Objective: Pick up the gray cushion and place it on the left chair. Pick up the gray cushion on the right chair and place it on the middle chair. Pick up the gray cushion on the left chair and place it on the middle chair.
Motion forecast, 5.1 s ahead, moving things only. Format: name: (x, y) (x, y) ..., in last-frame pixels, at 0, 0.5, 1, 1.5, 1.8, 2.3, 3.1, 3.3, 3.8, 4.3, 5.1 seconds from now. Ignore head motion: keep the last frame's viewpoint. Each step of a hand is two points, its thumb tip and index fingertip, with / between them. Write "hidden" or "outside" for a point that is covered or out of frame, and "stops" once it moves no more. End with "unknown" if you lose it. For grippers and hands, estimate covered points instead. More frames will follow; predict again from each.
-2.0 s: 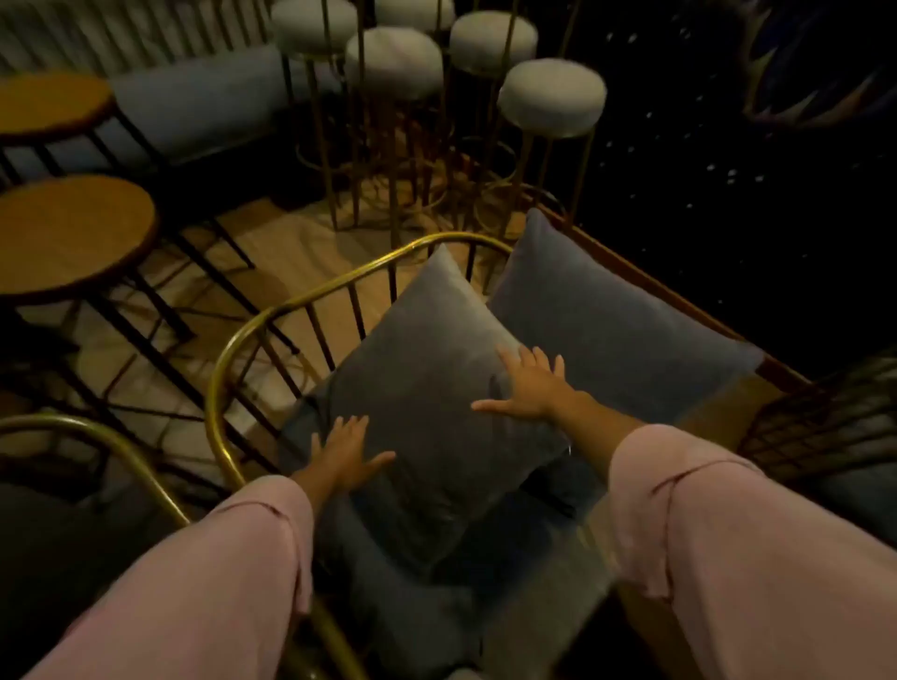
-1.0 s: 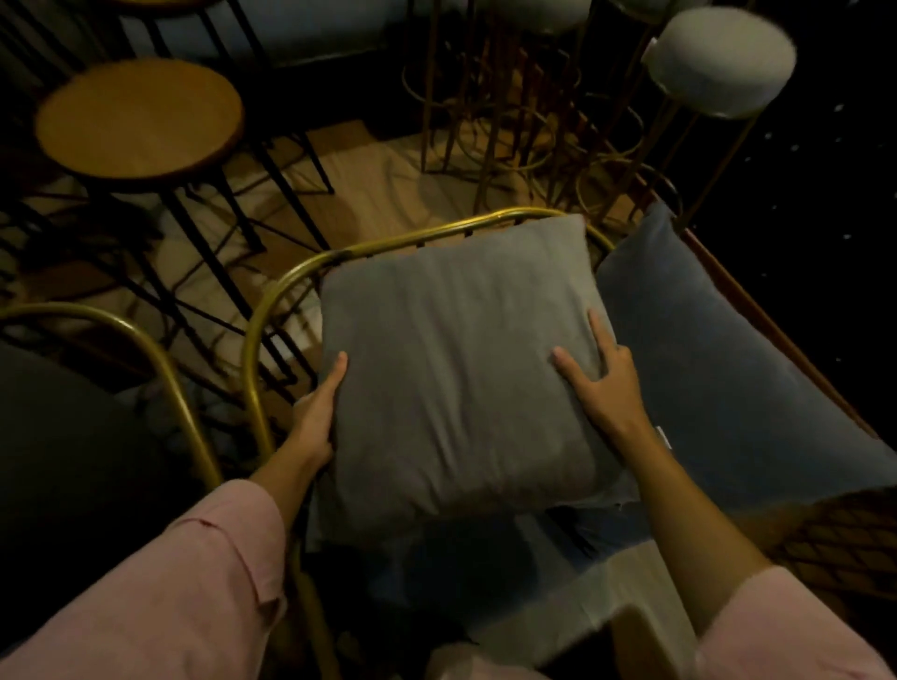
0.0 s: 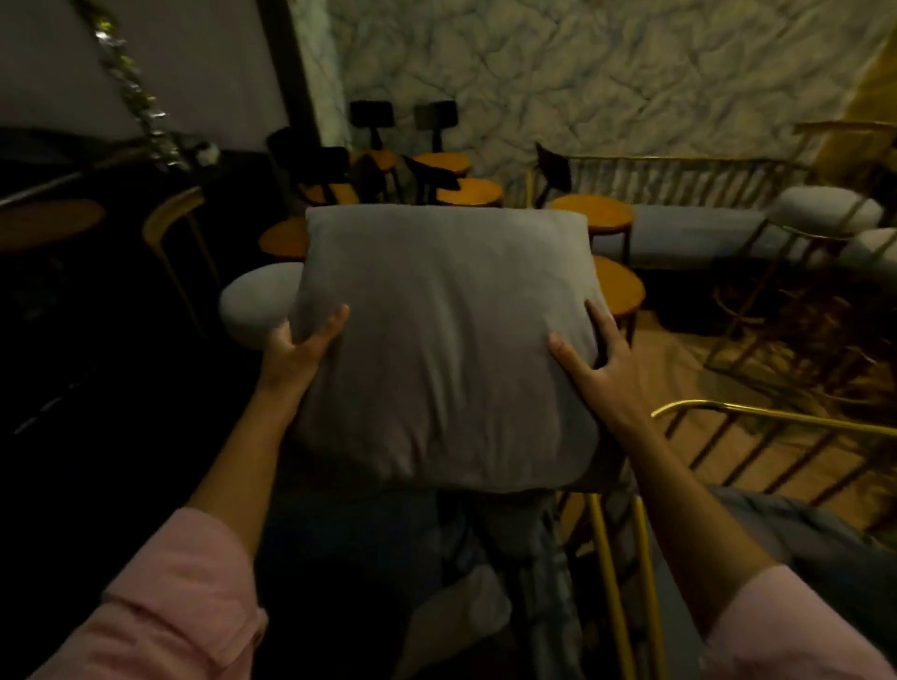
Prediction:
gray velvet cushion: (448, 348) (375, 427) (373, 429) (373, 429) (373, 429) (373, 429) (373, 429) (373, 429) (373, 429) (373, 429) (387, 456)
left hand: (346, 313)/(332, 307) (362, 509)/(296, 475) (559, 448)/(530, 394) (862, 644)/(797, 592) outside outside (820, 647)/(749, 646) (823, 664)/(742, 646) (731, 592)/(677, 569) (441, 433)/(430, 414) (280, 461)/(277, 485)
right hand: (550, 338)/(589, 298) (399, 426)/(439, 376) (654, 497)/(687, 467) outside outside outside outside outside (850, 652)/(857, 616) (541, 448)/(548, 414) (423, 403)/(464, 357)

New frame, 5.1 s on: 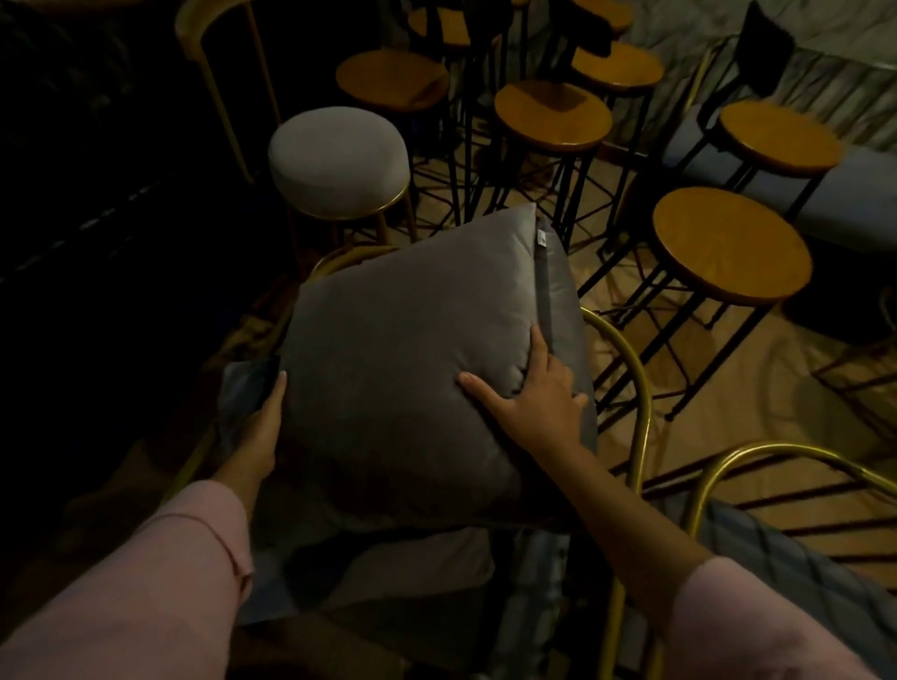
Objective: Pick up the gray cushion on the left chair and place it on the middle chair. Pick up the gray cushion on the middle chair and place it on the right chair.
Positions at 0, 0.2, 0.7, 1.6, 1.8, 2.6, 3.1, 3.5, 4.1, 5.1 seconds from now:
gray velvet cushion: (413, 379) (417, 384) (681, 391) outside outside outside stops
gray velvet cushion: (568, 322) (568, 322) (568, 322) (568, 322) (568, 322) (568, 322) (568, 322) (544, 370) (625, 452) outside
left hand: (283, 370)/(279, 390) (287, 353)/(286, 367) (449, 202)/(466, 233) outside outside (823, 570)/(768, 522) (488, 511)/(452, 490) (475, 463)/(458, 456) (526, 415)/(537, 438) outside/(814, 654)
right hand: (464, 372)/(539, 318) (487, 370)/(553, 317) outside outside outside outside (666, 501)/(665, 471) (527, 434)/(605, 356) (738, 485)/(793, 420) outside

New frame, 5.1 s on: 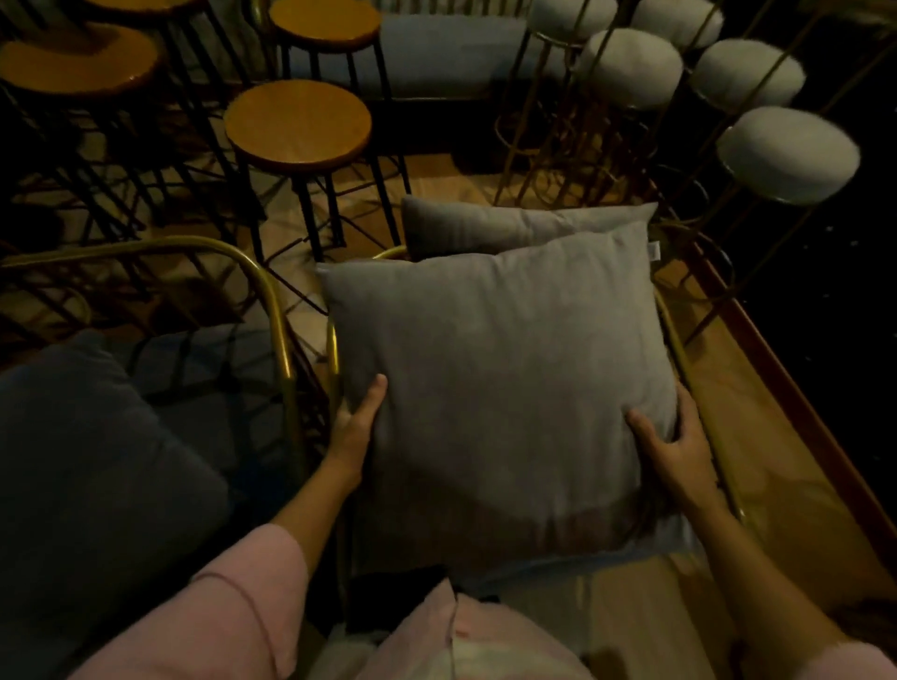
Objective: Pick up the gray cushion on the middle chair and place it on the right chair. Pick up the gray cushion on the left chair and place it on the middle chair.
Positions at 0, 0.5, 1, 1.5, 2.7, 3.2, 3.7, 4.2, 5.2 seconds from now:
gray velvet cushion: (505, 407) (507, 436) (544, 394) (544, 394) (544, 394) (544, 394) (544, 394) (513, 441) (299, 420)
blue velvet cushion: (98, 484) (98, 484) (98, 484) (98, 484) outside outside outside stops
left hand: (385, 375)/(373, 376) (484, 487)/(432, 435) (235, 538)/(167, 524) outside outside (4, 531)/outside (262, 461)/(239, 437) (468, 435)/(420, 418) outside/(60, 409)
right hand: (627, 410)/(659, 373) (553, 507)/(614, 438) (398, 459)/(435, 388) (147, 483)/(211, 405) (138, 458)/(212, 446) (159, 482)/(233, 457) (401, 420)/(443, 390) (627, 427)/(652, 448) (358, 336)/(377, 345)

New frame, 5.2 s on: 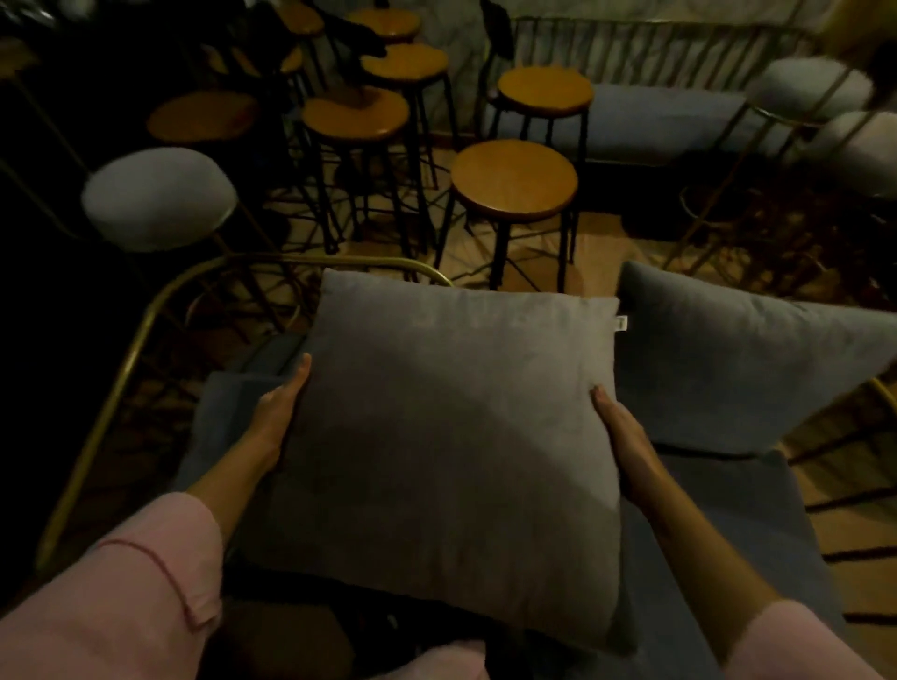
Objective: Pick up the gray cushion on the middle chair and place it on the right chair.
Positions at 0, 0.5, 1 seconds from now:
gray velvet cushion: (448, 442) (256, 244) (279, 274)
left hand: (321, 356)/(334, 386) (160, 230)/(160, 240) (252, 307)/(222, 300)
right hand: (594, 393)/(588, 402) (367, 222)/(393, 234) (346, 297)/(377, 294)

